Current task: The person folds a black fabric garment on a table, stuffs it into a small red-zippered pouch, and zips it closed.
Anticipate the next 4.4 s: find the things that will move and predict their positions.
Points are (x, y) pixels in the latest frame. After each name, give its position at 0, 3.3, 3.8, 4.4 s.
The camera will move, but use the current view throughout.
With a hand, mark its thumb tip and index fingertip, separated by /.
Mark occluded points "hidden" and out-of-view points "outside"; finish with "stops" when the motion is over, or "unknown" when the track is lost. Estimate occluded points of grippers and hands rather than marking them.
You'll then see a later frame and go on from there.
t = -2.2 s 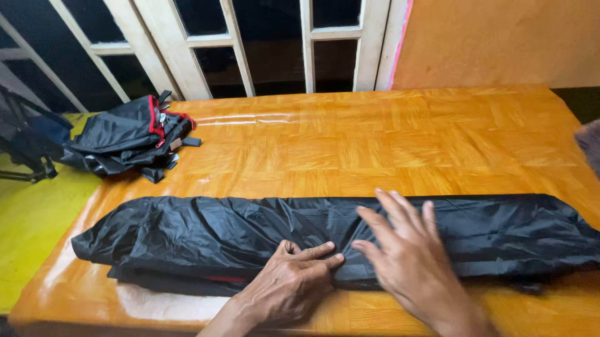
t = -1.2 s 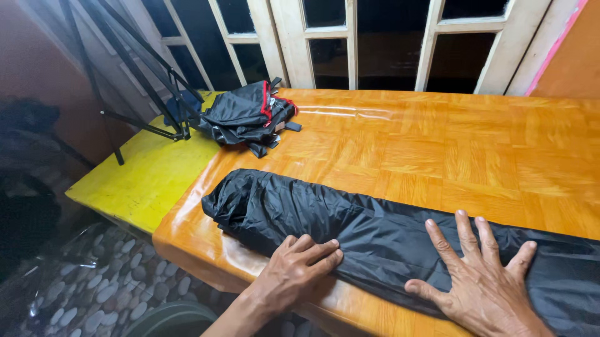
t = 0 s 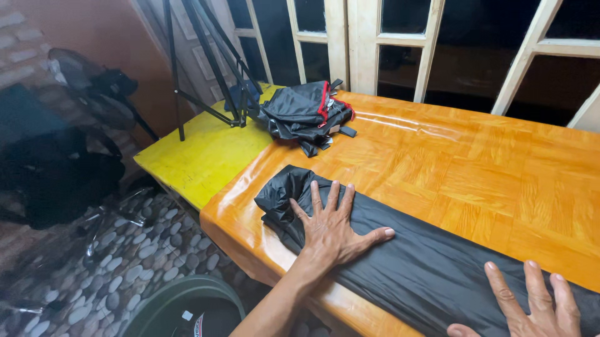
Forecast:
black fabric garment: (445, 281) (502, 316) (491, 316) (481, 302)
left hand: (393, 231)/(351, 184) (482, 327)/(495, 259) outside/(515, 281) (442, 307)/(494, 275)
right hand: (448, 321)/(493, 266) outside (534, 327)/outside outside

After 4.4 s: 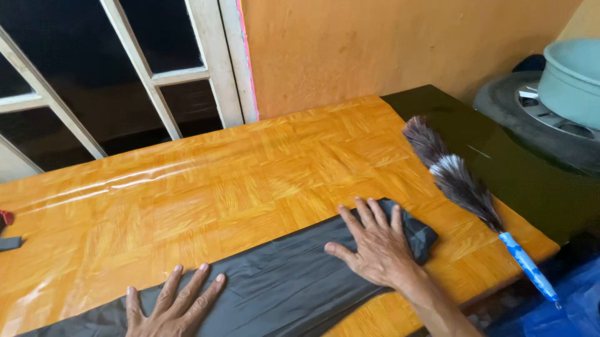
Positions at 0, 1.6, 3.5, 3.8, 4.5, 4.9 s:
black fabric garment: (234, 300) (256, 275) (181, 321) (201, 313) (226, 314) (265, 288)
left hand: (219, 329)/(224, 275) (230, 307)/(223, 272) outside outside (280, 334)/(263, 256) (275, 336)/(266, 265)
right hand: (327, 249)/(341, 207) (358, 246)/(372, 205) unknown

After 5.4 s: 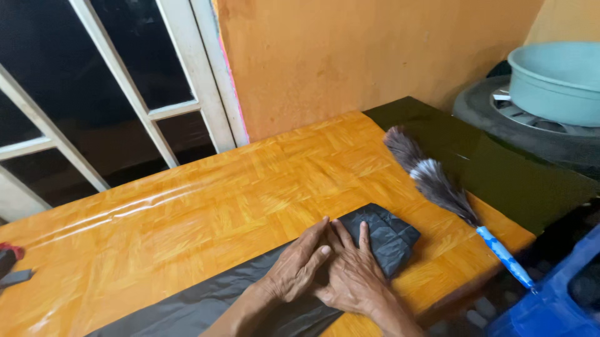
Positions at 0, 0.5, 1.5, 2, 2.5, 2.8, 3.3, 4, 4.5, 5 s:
black fabric garment: (258, 295) (271, 290) (269, 280) (212, 304) (226, 307) (216, 307) (231, 306) (256, 300) (251, 302) (244, 302)
left hand: (325, 250)/(325, 220) (350, 278)/(343, 235) (346, 277)/(330, 239) (274, 222)/(295, 201) (304, 250)/(311, 234) (297, 242)/(305, 237) (304, 248)/(313, 243) (302, 257)/(320, 242) (302, 256)/(321, 245) (308, 247)/(323, 242)
right hand: (308, 286)/(312, 231) (453, 301)/(431, 283) (365, 254)/(380, 251) (341, 294)/(325, 257) (322, 234)/(321, 222) (302, 267)/(307, 232) (319, 278)/(308, 237) (380, 305)/(373, 274) (377, 301)/(378, 295) (362, 296)/(367, 273)

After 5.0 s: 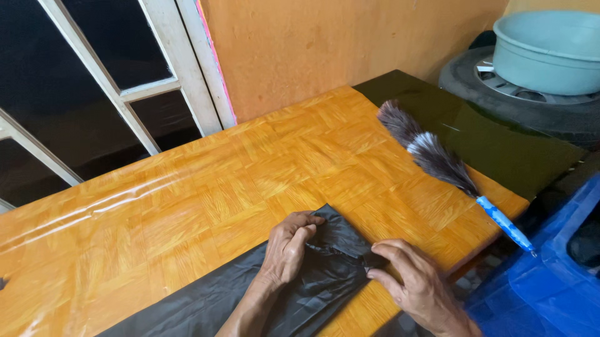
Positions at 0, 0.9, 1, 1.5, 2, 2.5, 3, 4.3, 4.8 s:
black fabric garment: (248, 290) (213, 319) (211, 321) (207, 319) (189, 315) outside (206, 314) outside outside
left hand: (310, 229)/(324, 222) (314, 235)/(326, 224) (314, 235)/(325, 223) (320, 238)/(316, 241) (297, 224)/(301, 216) (231, 176)/(222, 160) (302, 275)/(296, 239) (308, 285)/(321, 254) (301, 287)/(295, 250)
right hand: (369, 273)/(373, 250) (371, 270)/(383, 260) (377, 285)/(380, 255) (376, 283)/(371, 261) (303, 263)/(308, 221) (301, 267)/(305, 229) (301, 263)/(304, 225) (348, 246)/(356, 226) (321, 264)/(333, 239)

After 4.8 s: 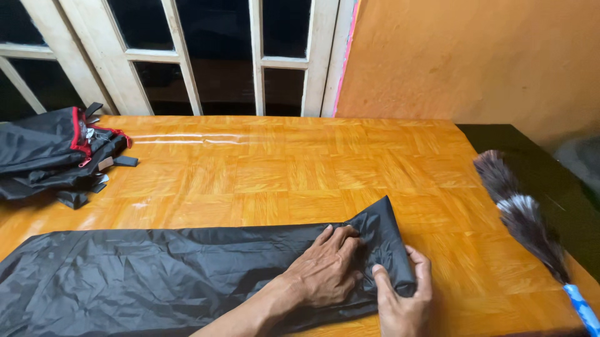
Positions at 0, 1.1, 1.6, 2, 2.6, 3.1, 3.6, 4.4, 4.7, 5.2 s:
black fabric garment: (206, 279) (179, 278) (206, 282) (189, 280) (176, 287) (177, 289) (244, 263) (254, 258) (248, 258) (244, 257)
left hand: (358, 275)/(362, 242) (346, 271)/(338, 261) (327, 327)/(333, 293) (316, 326)/(325, 315) (290, 303)/(287, 320) (308, 312)/(293, 321) (250, 304)/(236, 253) (353, 271)/(350, 263) (355, 283)/(353, 252) (355, 296)/(352, 256)
right hand: (380, 265)/(400, 249) (361, 295)/(356, 246) (348, 308)/(348, 245) (309, 310)/(325, 238) (306, 310)/(304, 247) (290, 257)/(282, 227) (321, 254)/(317, 222) (345, 254)/(353, 220) (351, 256)/(354, 229) (350, 253)/(343, 229)

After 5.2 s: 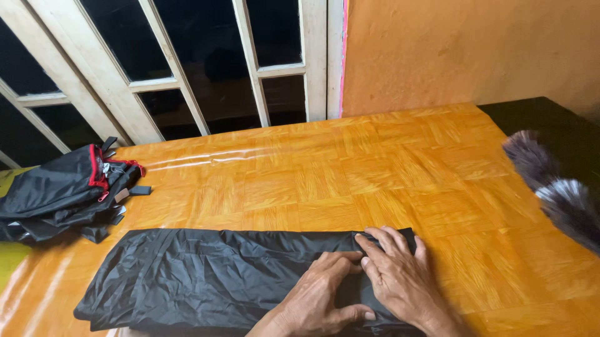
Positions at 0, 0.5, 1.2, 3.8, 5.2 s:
black fabric garment: (253, 281) (256, 278) (252, 281) (251, 280) (286, 271)
left hand: (371, 318)/(365, 271) (366, 319)/(365, 271) (367, 316)/(363, 270) (370, 306)/(361, 251) (209, 272)/(196, 270)
right hand: (367, 264)/(357, 239) (359, 230)/(367, 234) (360, 232)/(358, 218) unknown

